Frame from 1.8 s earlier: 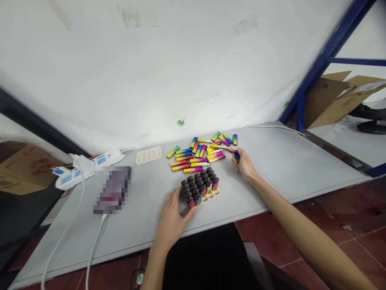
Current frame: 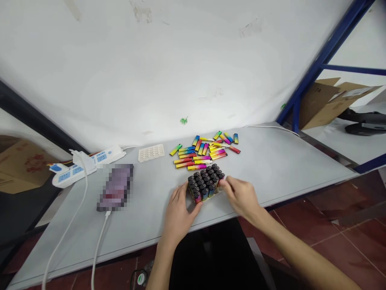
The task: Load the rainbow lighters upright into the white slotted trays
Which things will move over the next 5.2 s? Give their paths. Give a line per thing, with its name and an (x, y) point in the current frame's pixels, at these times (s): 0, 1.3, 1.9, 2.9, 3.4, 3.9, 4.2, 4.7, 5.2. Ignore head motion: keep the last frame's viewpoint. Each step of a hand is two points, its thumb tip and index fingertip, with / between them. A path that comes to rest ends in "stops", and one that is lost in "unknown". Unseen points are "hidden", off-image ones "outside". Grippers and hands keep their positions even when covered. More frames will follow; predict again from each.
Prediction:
red rainbow lighter: (235, 150) hidden (242, 145) (241, 146) (241, 149) (241, 152) (241, 152) (233, 158) (221, 186)

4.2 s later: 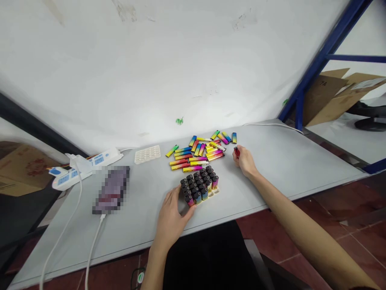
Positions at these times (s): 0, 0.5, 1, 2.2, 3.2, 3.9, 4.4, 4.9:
red rainbow lighter: (237, 153) (229, 160) (214, 190) (211, 190) stops
yellow rainbow lighter: (220, 147) (220, 147) (220, 147) (221, 149) (233, 151) (237, 151) stops
right hand: (238, 143)/(237, 157) (229, 158)/(228, 159) (215, 195)/(211, 188) (220, 149)/(225, 152) (231, 141)/(230, 143) (240, 137)/(235, 150) (240, 137)/(237, 150) (237, 140)/(236, 152)

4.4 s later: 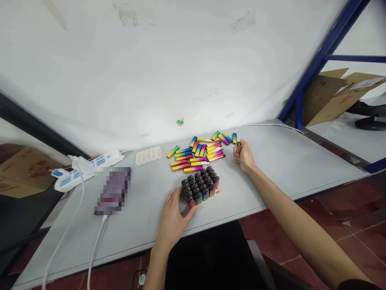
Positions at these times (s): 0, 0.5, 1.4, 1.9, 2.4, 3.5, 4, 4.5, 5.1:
white slotted tray full of lighters: (200, 188) (200, 188) (200, 188) (200, 188) (200, 188) (147, 209) (144, 177) (141, 156) (142, 155)
white slotted tray: (148, 155) (148, 155) (148, 155) (148, 155) (148, 155) (145, 157) (183, 152) (209, 194) (189, 189)
yellow rainbow lighter: (238, 148) (237, 149) (229, 167) (220, 183) (218, 187) hidden hidden hidden hidden
left hand: (192, 203)/(183, 185) (192, 204)/(183, 186) (193, 204)/(184, 186) (193, 204)/(184, 185) (193, 204)/(185, 185) (150, 223)/(127, 206) unknown
right hand: (240, 137)/(237, 150) (238, 140)/(236, 152) (230, 163)/(227, 164) (220, 185)/(223, 178) (225, 177)/(222, 183) (160, 160)/(161, 158) (199, 156)/(198, 157) (229, 200)/(226, 200) (200, 170)/(199, 165)

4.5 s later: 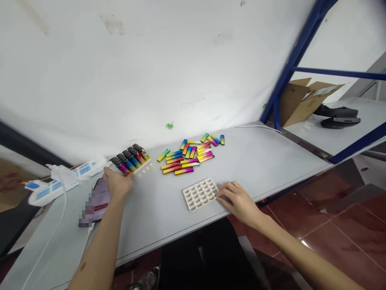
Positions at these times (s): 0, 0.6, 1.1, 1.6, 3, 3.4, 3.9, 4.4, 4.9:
white slotted tray: (201, 194) (181, 191) stops
magenta and yellow rainbow lighter: (185, 171) (185, 171) (191, 169) hidden (212, 163) (212, 162) (171, 180) (164, 186) (165, 184)
left hand: (132, 169)/(110, 165) (171, 200)/(170, 191) (171, 200)/(168, 192) (145, 180)/(134, 176) (154, 189)/(152, 185) (170, 205)/(164, 186) (171, 208)/(164, 189) stops
right hand: (219, 198)/(217, 198) (192, 172)/(190, 167) (198, 170)/(199, 168) unknown

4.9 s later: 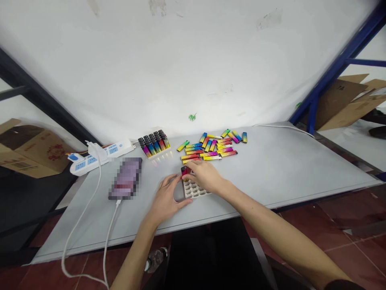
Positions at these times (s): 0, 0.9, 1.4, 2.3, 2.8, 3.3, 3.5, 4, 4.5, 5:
yellow rainbow lighter: (212, 158) (210, 158) (213, 159) (231, 158) (232, 158) (231, 157) (222, 157) (227, 159) stops
right hand: (183, 176)/(188, 171) (216, 158)/(218, 155) (220, 158)/(222, 158) (233, 147)/(232, 164) (233, 147)/(234, 163) (234, 148)/(229, 163) (222, 154)/(221, 162) (227, 148)/(228, 165) stops

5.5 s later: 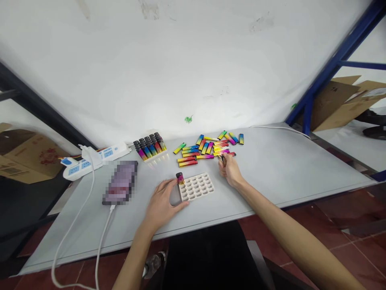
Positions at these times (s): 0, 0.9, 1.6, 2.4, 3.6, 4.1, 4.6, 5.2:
yellow rainbow lighter: (224, 161) (222, 161) (185, 176) stops
red and yellow rainbow lighter: (232, 154) (232, 154) (232, 154) (225, 158) (222, 159) (227, 160) (228, 160) (211, 165)
right hand: (223, 152)/(226, 166) (224, 152)/(219, 166) (185, 178)/(187, 177) (230, 160)/(231, 159) (220, 153)/(219, 157) (226, 150)/(227, 164) (226, 150)/(227, 164) (211, 163)/(210, 162)

